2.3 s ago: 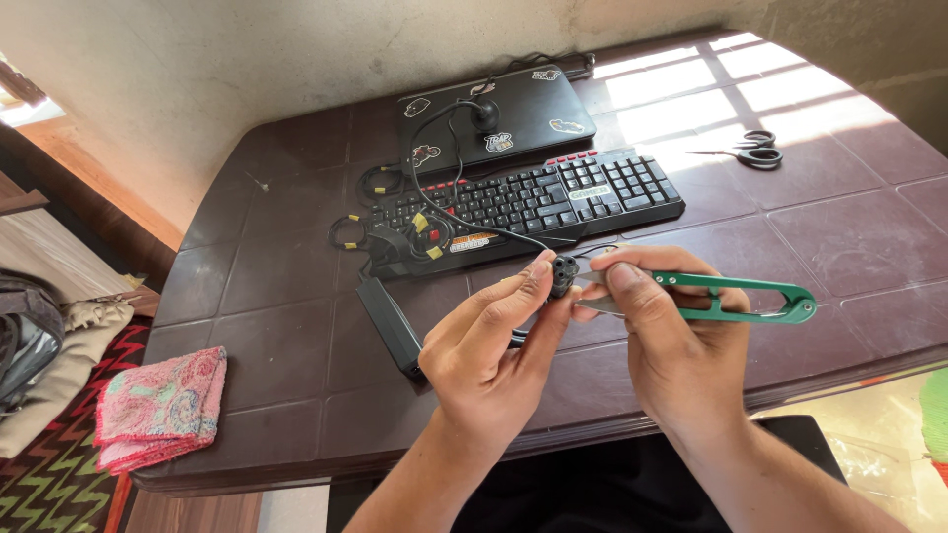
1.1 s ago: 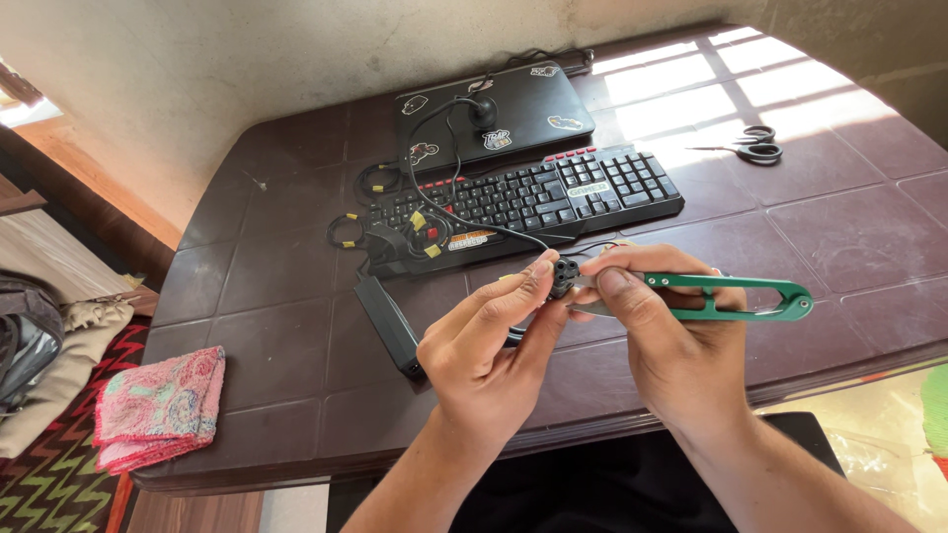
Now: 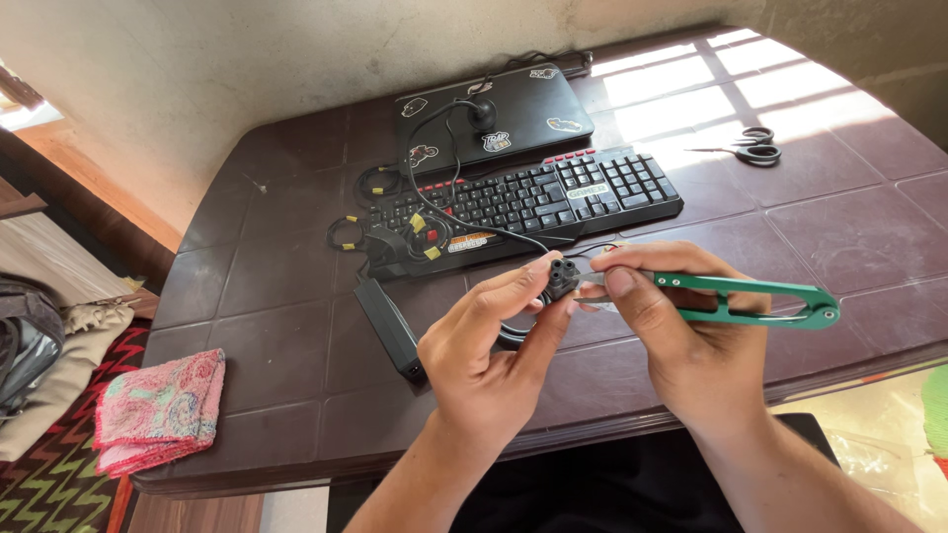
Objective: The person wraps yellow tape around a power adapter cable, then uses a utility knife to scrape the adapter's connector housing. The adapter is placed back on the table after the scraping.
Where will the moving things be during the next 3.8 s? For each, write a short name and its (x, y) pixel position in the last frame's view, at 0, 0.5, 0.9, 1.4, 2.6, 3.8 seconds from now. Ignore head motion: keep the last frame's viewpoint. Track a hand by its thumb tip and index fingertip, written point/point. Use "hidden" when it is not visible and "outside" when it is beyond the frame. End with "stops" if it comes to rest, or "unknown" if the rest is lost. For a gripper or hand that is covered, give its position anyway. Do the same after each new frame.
green thread snips: (714, 299) (714, 308) (715, 297) (712, 286) (695, 282) (699, 285)
left hand: (570, 297)/(547, 270) (570, 295)/(555, 263) (577, 302)/(557, 259) (581, 305)/(552, 274) (570, 301)/(533, 305) (566, 294)/(539, 313)
right hand: (622, 278)/(614, 261) (615, 281)/(610, 262) (627, 275)/(618, 263) (646, 262)/(624, 247) (603, 283)/(593, 285) (610, 279)/(598, 280)

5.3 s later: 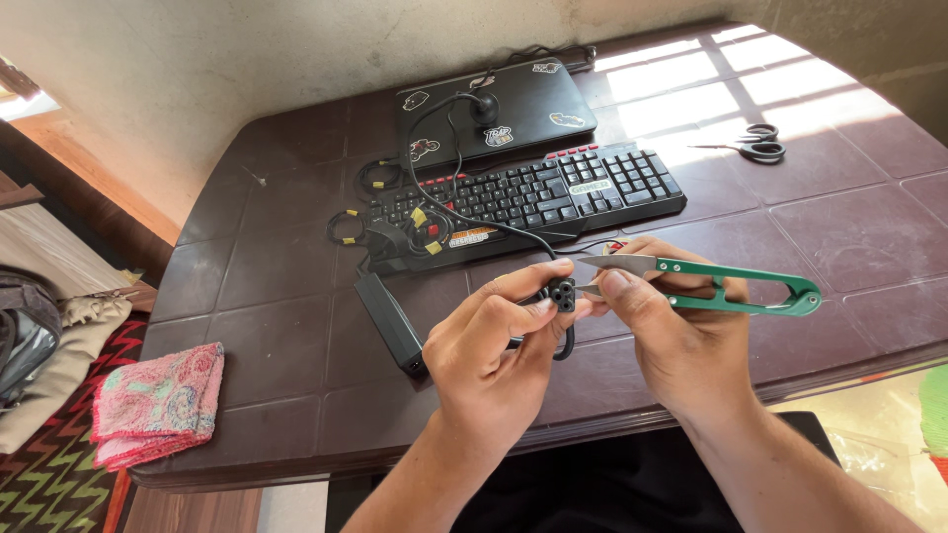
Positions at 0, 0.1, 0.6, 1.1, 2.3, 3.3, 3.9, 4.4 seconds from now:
right hand: (612, 279)/(601, 283) (609, 281)/(598, 284) (613, 277)/(600, 280) (615, 276)/(604, 273) (603, 287)/(597, 290) (596, 300)/(594, 306) (600, 300)/(598, 313) (604, 293)/(596, 303)

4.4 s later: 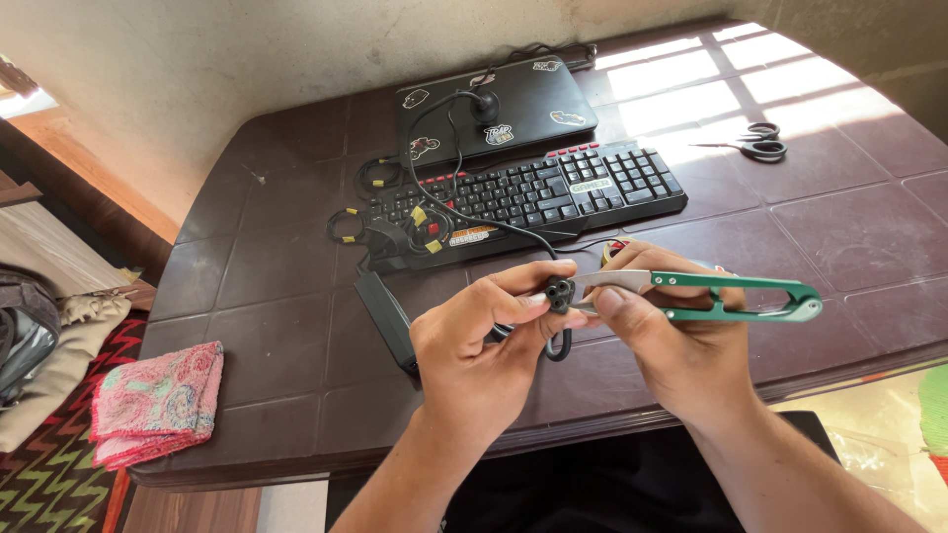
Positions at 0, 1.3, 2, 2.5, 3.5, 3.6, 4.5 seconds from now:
green thread snips: (702, 296) (695, 284) (704, 275) (704, 275) (710, 276) (709, 275) (699, 270)
black power cord with three-hole connector: (558, 293) (557, 268) (562, 274) (560, 278) stops
left hand: (572, 301)/(534, 309) (570, 288)/(539, 232) (573, 294)/(547, 247) (575, 294)/(555, 250) stops
right hand: (605, 291)/(596, 301) (617, 268)/(597, 265) (624, 270)/(603, 260) (619, 273)/(601, 258) (623, 274)/(604, 264) (621, 275)/(602, 265) (619, 267)/(602, 254)

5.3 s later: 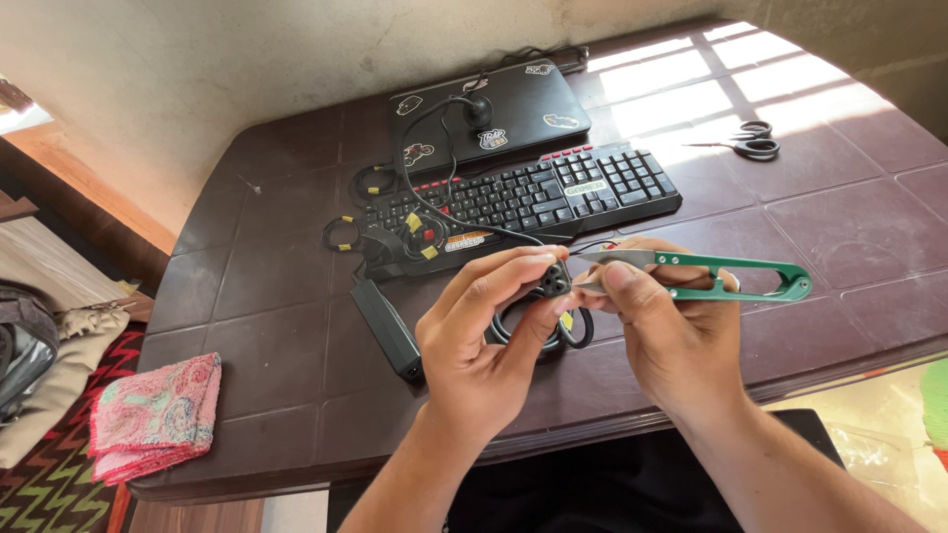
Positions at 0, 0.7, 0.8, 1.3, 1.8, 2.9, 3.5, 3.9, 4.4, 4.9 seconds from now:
green thread snips: (699, 275) (703, 274) (702, 263) (705, 264) (691, 281) (685, 289) (688, 287) (686, 289) stops
black power cord with three-hole connector: (554, 281) (563, 290) (570, 299) (561, 286) (537, 282) (540, 288) (544, 293) stops
left hand: (569, 296)/(548, 256) (577, 306)/(560, 263) (583, 315)/(568, 275) (575, 302)/(556, 261) (569, 293)/(530, 257) (571, 300)/(529, 277) (579, 307)/(536, 280) stops
right hand: (622, 271)/(602, 267) (627, 269)/(605, 266) (628, 262)/(604, 262) (631, 257)/(604, 265) (612, 277)/(598, 262) (591, 283)/(585, 287) (594, 284)/(587, 291) (590, 288)/(583, 295) (595, 285)/(586, 293) (587, 292)/(581, 298)

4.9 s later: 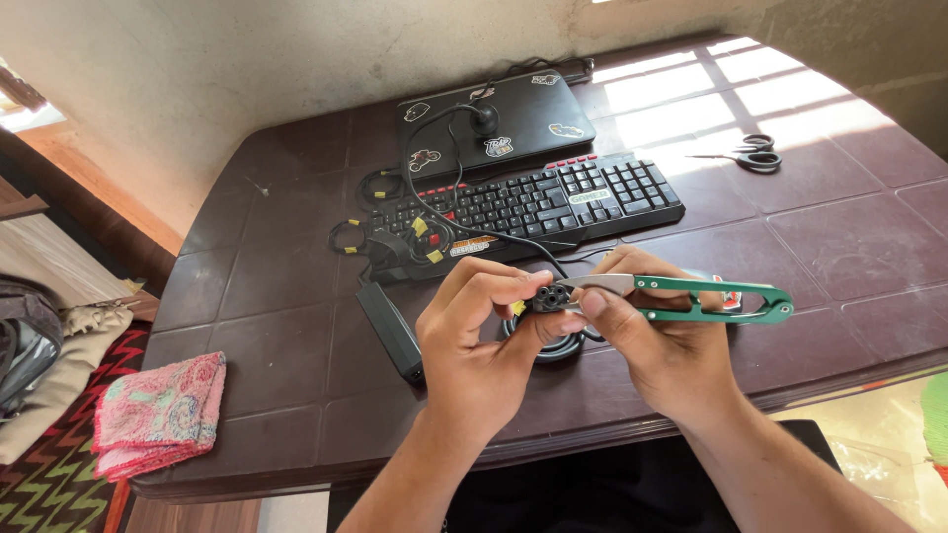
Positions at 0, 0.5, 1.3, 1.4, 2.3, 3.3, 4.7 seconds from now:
green thread snips: (683, 298) (681, 298) (683, 295) (683, 296) (671, 326) (666, 316) (707, 310)
black power cord with three-hole connector: (551, 298) (550, 298) (550, 299) (552, 298) (527, 289) (535, 298) (558, 297)
left hand: (580, 313)/(544, 282) (579, 314)/(543, 283) (582, 313)/(545, 283) (581, 314)/(545, 282) (551, 290)/(515, 277) (557, 298)/(523, 298) (559, 302)/(568, 248)
right hand: (591, 297)/(584, 303) (591, 296)/(582, 303) (593, 296)/(588, 304) (593, 297)/(587, 303) (568, 313)/(566, 300) (575, 306)/(569, 301) (605, 315)/(597, 331)

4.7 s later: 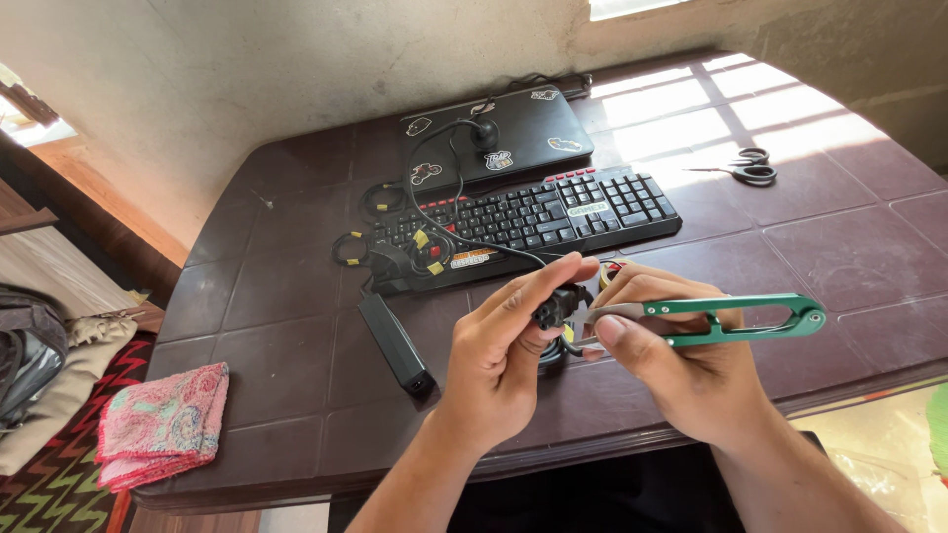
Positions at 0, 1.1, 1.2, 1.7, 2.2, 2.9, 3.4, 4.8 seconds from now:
green thread snips: (705, 320) (714, 321) (712, 320) (735, 250) (739, 280) stops
black power cord with three-hole connector: (560, 306) (573, 316) (570, 316) (510, 277) (546, 288) (551, 288) (548, 294) (605, 237)
left hand: (561, 312)/(570, 259) (566, 318)/(590, 266) (567, 315)/(588, 264) (519, 292)/(532, 237) (548, 297)/(557, 255) (544, 298)/(542, 261) (532, 291)/(529, 273) (396, 250)/(432, 256)
right hand: (606, 324)/(598, 340) (615, 311)/(606, 328) (615, 314)/(610, 330) (675, 231)/(646, 260) (716, 185)/(694, 205) (650, 215)/(634, 216) (555, 312)/(558, 281) (625, 248)/(611, 231)

